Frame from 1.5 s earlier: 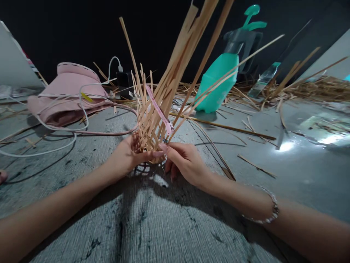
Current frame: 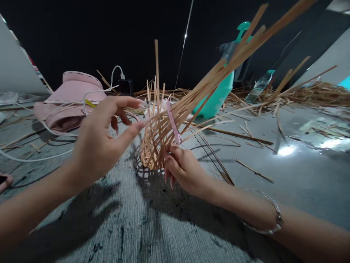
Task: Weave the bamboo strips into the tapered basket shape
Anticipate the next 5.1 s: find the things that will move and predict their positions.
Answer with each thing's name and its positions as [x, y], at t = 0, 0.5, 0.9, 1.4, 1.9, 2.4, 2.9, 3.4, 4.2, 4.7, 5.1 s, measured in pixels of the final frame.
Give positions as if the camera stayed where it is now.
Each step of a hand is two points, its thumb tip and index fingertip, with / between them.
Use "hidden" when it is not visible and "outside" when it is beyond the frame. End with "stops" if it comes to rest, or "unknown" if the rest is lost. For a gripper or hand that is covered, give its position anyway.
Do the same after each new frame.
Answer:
woven bamboo basket: [156, 145] [146, 156] [142, 154] [133, 151] [136, 148] [152, 138] [156, 153] [151, 155] [149, 156] [150, 159] [148, 160]
pink clip: [174, 124] [151, 136] [149, 129] [123, 125] [106, 118] [122, 117] hidden hidden hidden hidden hidden
blue clip: hidden hidden hidden hidden [153, 151] [158, 149] [167, 146] [161, 145] [152, 150] [152, 152] [152, 152]
left hand: [151, 127]/[143, 102] [148, 136]/[149, 110] [139, 129]/[148, 106] [135, 126]/[128, 116] [117, 112]/[124, 88] [130, 114]/[132, 105] unknown
right hand: [163, 158]/[166, 164] [154, 170]/[157, 175] [161, 138]/[156, 145] [184, 124]/[186, 150] [153, 161]/[172, 164] [151, 154]/[161, 146] [156, 156]/[160, 150] [151, 161]/[159, 150] [158, 146]/[159, 157] [158, 148]/[156, 156] [160, 146]/[165, 167]

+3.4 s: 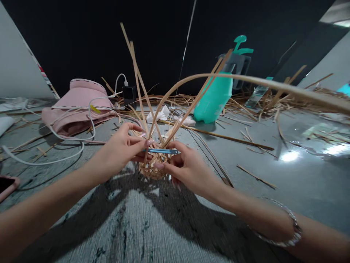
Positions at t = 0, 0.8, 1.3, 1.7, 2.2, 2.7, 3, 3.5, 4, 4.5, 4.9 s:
woven bamboo basket: [154, 160] [153, 161] [154, 165] [151, 166] [150, 167] [149, 167] [147, 169] [145, 170] [146, 172] [142, 174] [142, 173]
blue clip: [164, 151] [156, 155] [156, 158] [156, 158] [151, 158] [149, 158] [147, 159] [143, 161] [143, 163] [141, 164] [143, 162]
left hand: [159, 139]/[145, 132] [157, 149]/[149, 147] [152, 152]/[145, 149] [146, 150]/[142, 145] [145, 148]/[144, 141] [143, 148]/[146, 140] [141, 149]/[144, 144] [137, 152]/[147, 147] [151, 152]/[157, 148] [156, 157]/[159, 148] [155, 152]/[155, 144]
right hand: [154, 166]/[162, 156] [161, 152]/[161, 162] [161, 154]/[159, 161] [163, 152]/[168, 172] [157, 161]/[166, 173] [157, 161]/[166, 171] [156, 162]/[167, 171] [156, 165]/[168, 174] [157, 164]/[168, 174] [155, 166]/[166, 177] [156, 162]/[167, 173]

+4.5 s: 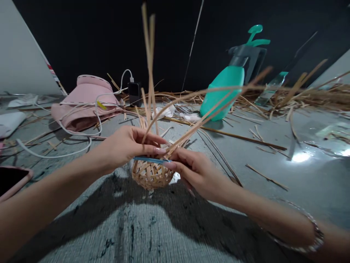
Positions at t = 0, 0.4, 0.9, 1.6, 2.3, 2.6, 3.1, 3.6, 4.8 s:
woven bamboo basket: [152, 170] [152, 169] [147, 169] [141, 157] [158, 171] [159, 173] [162, 174] [162, 181] [163, 180]
pink clip: hidden hidden hidden hidden [138, 137] [138, 139] [142, 140] [146, 144] hidden
blue clip: [153, 160] [155, 157] [154, 160] [177, 199] [178, 203] stops
left hand: [166, 153]/[169, 144] [165, 148]/[164, 139] [165, 152]/[164, 143] [158, 143]/[154, 137] [174, 153]/[171, 148] [174, 153]/[170, 150] [174, 157]/[170, 152] [178, 159]/[175, 155] [173, 155]/[177, 150]
right hand: [165, 162]/[176, 174] [166, 158]/[177, 170] [167, 159]/[176, 168] [186, 188]/[192, 191] [169, 144]/[169, 157] [173, 148]/[175, 162] [173, 153]/[174, 161] [159, 176]/[165, 159] [172, 153]/[175, 159]

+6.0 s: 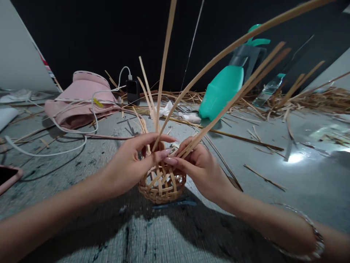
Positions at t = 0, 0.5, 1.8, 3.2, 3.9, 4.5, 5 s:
woven bamboo basket: [162, 180] [161, 179] [161, 173] stops
pink clip: hidden hidden [155, 136] hidden hidden hidden [144, 136]
left hand: [168, 150]/[174, 143] [170, 150]/[171, 142] [157, 141]/[154, 144] [166, 146]/[169, 149] [166, 144]/[163, 147] [170, 142]/[169, 143] [167, 142]/[165, 147]
right hand: [164, 157]/[176, 155] [166, 152]/[170, 150] [163, 159]/[161, 151] [165, 160]/[159, 152] [163, 157]/[160, 152] [164, 158]/[166, 152] [167, 160]/[170, 156]

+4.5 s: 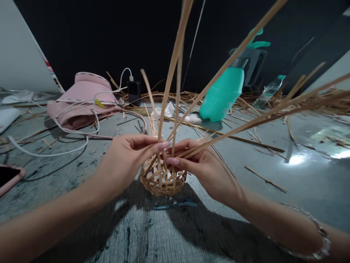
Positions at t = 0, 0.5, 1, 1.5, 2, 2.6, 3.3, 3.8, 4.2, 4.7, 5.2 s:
woven bamboo basket: [163, 174] [163, 174] [165, 174] [169, 181] [170, 175] [165, 180] [165, 179] [169, 179] [166, 177] [162, 169] [157, 162]
pink clip: hidden [147, 137] hidden hidden hidden hidden [149, 141] [151, 143] [149, 141] hidden hidden
left hand: [173, 144]/[171, 144] [169, 144]/[167, 148] [176, 149]/[174, 159] [180, 153]/[180, 161] [173, 146]/[166, 143] [175, 149]/[175, 152] [184, 151]/[184, 155] [174, 148]/[181, 159] [182, 151]/[177, 166] [167, 144]/[171, 155] [162, 137]/[167, 148]
right hand: [166, 159]/[168, 153] [169, 161]/[173, 157] [167, 160]/[174, 159] [175, 144]/[173, 146] [176, 144]/[179, 151] [168, 160]/[171, 155] [171, 160]/[175, 157] [171, 161]/[177, 158] [174, 149]/[176, 150] [188, 139]/[196, 153] [197, 218]/[206, 224]

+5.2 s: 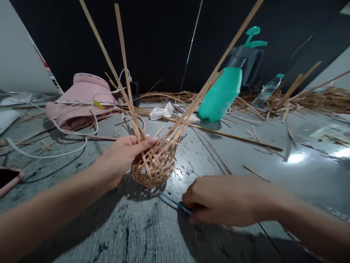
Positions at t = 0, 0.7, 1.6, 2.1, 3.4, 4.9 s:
woven bamboo basket: [154, 163] [152, 159] [155, 169] [159, 176] [157, 180] [159, 180]
blue clip: [177, 204] [187, 144] [176, 132] [177, 139] [185, 145] [173, 140]
left hand: [159, 138]/[164, 149] [155, 137]/[160, 146] [167, 147]/[165, 156] [171, 152]/[159, 160] [170, 150]/[165, 160] [167, 148]/[161, 161]
right hand: [194, 217]/[203, 224] [195, 152]/[196, 148] [180, 154]/[178, 154] [150, 193]/[156, 162] [152, 200]/[159, 181] [154, 193]/[166, 162]

